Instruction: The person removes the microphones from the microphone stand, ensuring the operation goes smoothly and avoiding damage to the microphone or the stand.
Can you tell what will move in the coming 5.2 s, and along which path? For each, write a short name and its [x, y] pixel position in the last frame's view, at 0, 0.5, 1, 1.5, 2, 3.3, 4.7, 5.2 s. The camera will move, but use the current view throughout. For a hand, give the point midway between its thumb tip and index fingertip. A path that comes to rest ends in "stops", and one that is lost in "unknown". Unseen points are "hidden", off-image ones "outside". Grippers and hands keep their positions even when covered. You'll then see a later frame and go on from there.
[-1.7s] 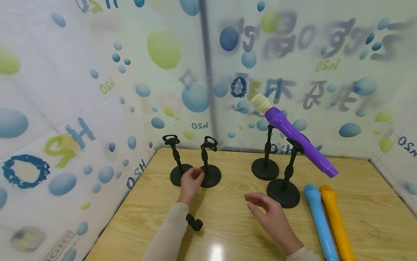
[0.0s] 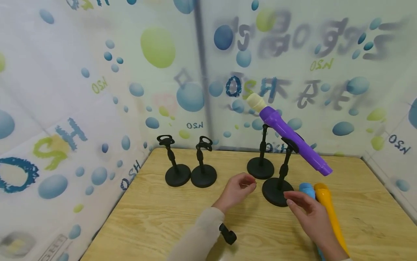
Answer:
purple toy microphone: [294, 139] [294, 139] [294, 139] [294, 139] [288, 141] [270, 152] [268, 163] [267, 167]
black microphone stand: [283, 173] [283, 173] [283, 173] [283, 173] [278, 176] [265, 189] [264, 200] [264, 203]
left hand: [253, 183] [268, 179] [276, 177] [281, 177] [276, 179] [264, 193] [264, 204] [264, 207]
right hand: [283, 195] [286, 198] [286, 200] [286, 201] [287, 201] [283, 190] [276, 166] [263, 163]

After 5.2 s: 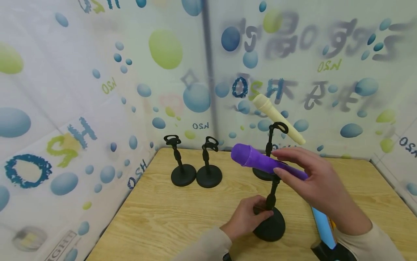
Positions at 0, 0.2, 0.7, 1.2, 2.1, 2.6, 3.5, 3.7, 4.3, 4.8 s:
purple toy microphone: [274, 167] [275, 168] [273, 170] [272, 170] [270, 169] [265, 167] [254, 162] [251, 161] [240, 157] [235, 154]
right hand: [270, 163] [265, 165] [258, 167] [255, 168] [251, 167] [246, 164] [232, 159] [229, 158] [221, 155] [214, 151]

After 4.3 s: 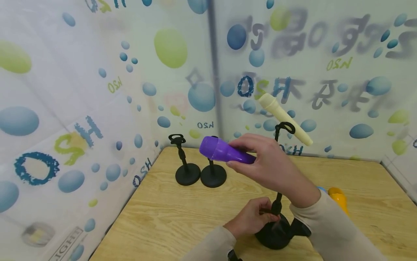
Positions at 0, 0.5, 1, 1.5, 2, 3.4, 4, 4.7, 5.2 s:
purple toy microphone: [245, 158] [239, 154] [230, 147] [247, 149] [271, 151] [318, 186] [333, 198] [349, 213] [359, 222]
right hand: [225, 156] [218, 152] [211, 146] [227, 146] [252, 146] [300, 164] [318, 172] [338, 186] [352, 198]

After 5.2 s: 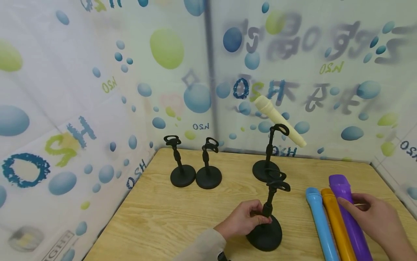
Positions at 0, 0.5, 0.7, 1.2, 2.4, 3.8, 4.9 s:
purple toy microphone: [351, 221] [356, 227] [357, 229] [356, 230] hidden [368, 233] [368, 233]
right hand: [344, 198] [351, 206] [354, 209] [353, 215] unknown

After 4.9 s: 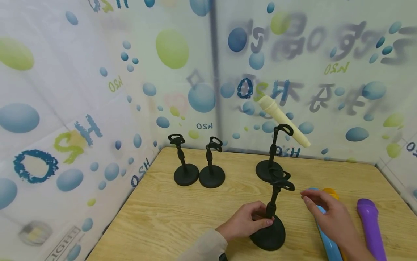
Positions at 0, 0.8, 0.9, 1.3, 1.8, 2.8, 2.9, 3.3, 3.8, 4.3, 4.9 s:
right hand: [300, 195] [281, 198] [278, 199] [268, 203] [264, 206] stops

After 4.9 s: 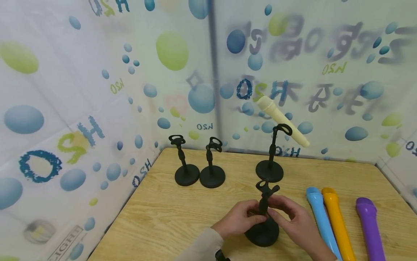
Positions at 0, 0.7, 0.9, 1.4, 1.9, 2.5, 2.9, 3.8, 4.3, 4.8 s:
black microphone stand: [263, 212] [243, 204] [238, 202] [217, 196] [194, 190] [179, 185] [174, 183] stops
left hand: [264, 215] [244, 207] [239, 205] [217, 199] [195, 193] [178, 187] [173, 186] [173, 193] [193, 194] [216, 188]
right hand: [263, 202] [250, 200] [247, 199] [240, 202] [232, 204] [220, 207] [216, 212] [230, 204] [251, 194] [268, 189]

